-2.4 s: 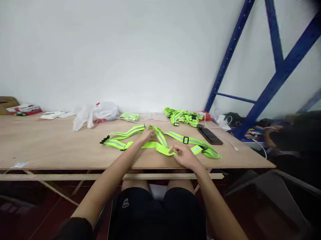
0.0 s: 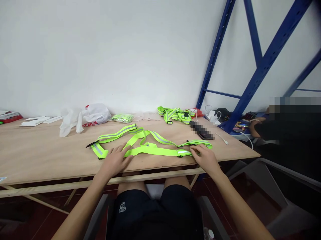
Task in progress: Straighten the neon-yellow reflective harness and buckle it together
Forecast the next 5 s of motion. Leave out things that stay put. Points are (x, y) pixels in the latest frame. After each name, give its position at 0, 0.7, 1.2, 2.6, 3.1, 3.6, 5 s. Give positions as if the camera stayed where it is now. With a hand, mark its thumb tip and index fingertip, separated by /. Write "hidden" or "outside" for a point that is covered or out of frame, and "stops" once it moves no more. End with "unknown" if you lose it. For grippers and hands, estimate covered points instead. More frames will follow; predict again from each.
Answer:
neon-yellow reflective harness: (149, 144) (144, 143) (143, 142) (147, 142) (146, 144) (148, 145) (145, 143)
left hand: (132, 154)/(132, 146) (180, 148)/(181, 143) (178, 132)/(179, 132) (158, 157)/(163, 148) (96, 145)/(97, 140) (95, 148)/(95, 142) (71, 146)/(63, 153)
right hand: (191, 148)/(189, 148) (191, 149)/(188, 144) (187, 150)/(185, 147) (209, 147)/(210, 144) (208, 147)/(214, 139) (173, 162)/(170, 158) (176, 161)/(173, 157)

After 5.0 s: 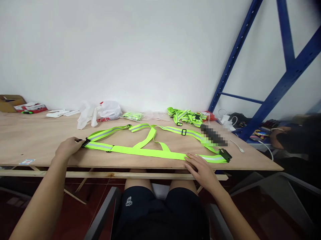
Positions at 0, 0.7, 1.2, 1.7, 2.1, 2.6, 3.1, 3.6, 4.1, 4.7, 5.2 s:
neon-yellow reflective harness: (154, 142) (159, 144) (159, 142) (162, 142) (158, 141) (156, 138) (150, 142) (150, 140) (150, 140) (148, 142) (147, 142)
left hand: (87, 138)/(80, 143) (162, 143)/(162, 134) (158, 143)/(153, 137) (161, 142)/(156, 134) (145, 126)/(146, 122) (130, 126)/(130, 125) (120, 122)/(120, 122) (125, 123)/(124, 122) (127, 125)/(128, 124) stops
right hand: (186, 164)/(183, 159) (187, 164)/(185, 159) (187, 164)/(185, 159) (168, 162)/(166, 153) (163, 169)/(161, 157) (163, 169)/(161, 157) (162, 167)/(163, 153) (164, 158)/(163, 154) (165, 152)/(166, 152) (146, 141)/(148, 132) (147, 141)/(147, 136)

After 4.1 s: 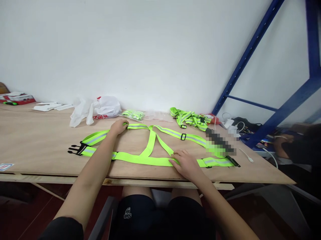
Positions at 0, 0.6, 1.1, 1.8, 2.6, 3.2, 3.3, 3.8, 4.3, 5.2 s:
neon-yellow reflective harness: (153, 143) (150, 145) (149, 145) (150, 143) (150, 144) (160, 148) (160, 149) (156, 145) stops
left hand: (127, 125)/(129, 124) (128, 125)/(130, 124) (126, 123)/(127, 123) (116, 118)/(117, 121) (138, 118)/(138, 114) (179, 135)/(181, 130) (182, 138)/(184, 131) (182, 133)/(184, 133) (179, 132)/(181, 132) (171, 130)/(175, 124)
right hand: (171, 159)/(171, 159) (150, 144)/(151, 134) (150, 145)/(149, 139) (153, 144)/(150, 139) (158, 141)/(156, 136) (229, 165)/(230, 158) (231, 164)/(228, 158) (239, 163)/(236, 158) (240, 166)/(237, 160) (232, 169)/(229, 162)

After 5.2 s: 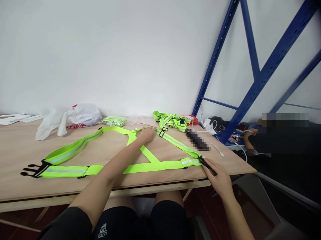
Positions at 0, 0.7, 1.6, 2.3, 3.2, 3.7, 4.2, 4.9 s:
neon-yellow reflective harness: (138, 151) (139, 149) (142, 151) (140, 150) (137, 149) (130, 153) (131, 152) (144, 154)
left hand: (152, 134)/(156, 128) (154, 136)/(153, 131) (160, 136)/(162, 137) (166, 133)/(166, 131) (115, 129)/(116, 124) (47, 168)/(37, 176) (45, 159)/(40, 166) (138, 175)/(137, 171)
right hand: (204, 166)/(203, 159) (204, 166)/(203, 159) (205, 164)/(204, 157) (215, 156)/(216, 154) (206, 158)/(216, 156) (208, 159)/(213, 166) (209, 155)/(212, 153) (156, 167)/(155, 159)

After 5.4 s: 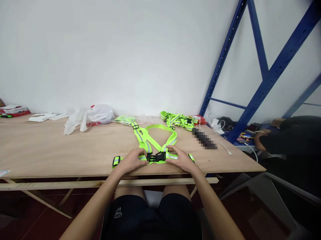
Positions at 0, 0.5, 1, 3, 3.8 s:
left hand: (147, 162)/(147, 157) (147, 158)/(147, 153) (147, 158)/(147, 152) (118, 154)/(115, 154) (117, 161)/(119, 154)
right hand: (166, 160)/(165, 147) (164, 159)/(163, 148) (163, 157)/(162, 150) (189, 177)/(180, 164) (186, 163)/(181, 155)

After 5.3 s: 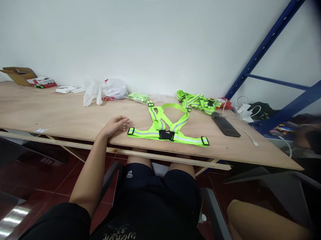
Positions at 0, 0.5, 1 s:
left hand: (130, 119)/(129, 121) (130, 120)/(129, 120) (137, 117)/(134, 120)

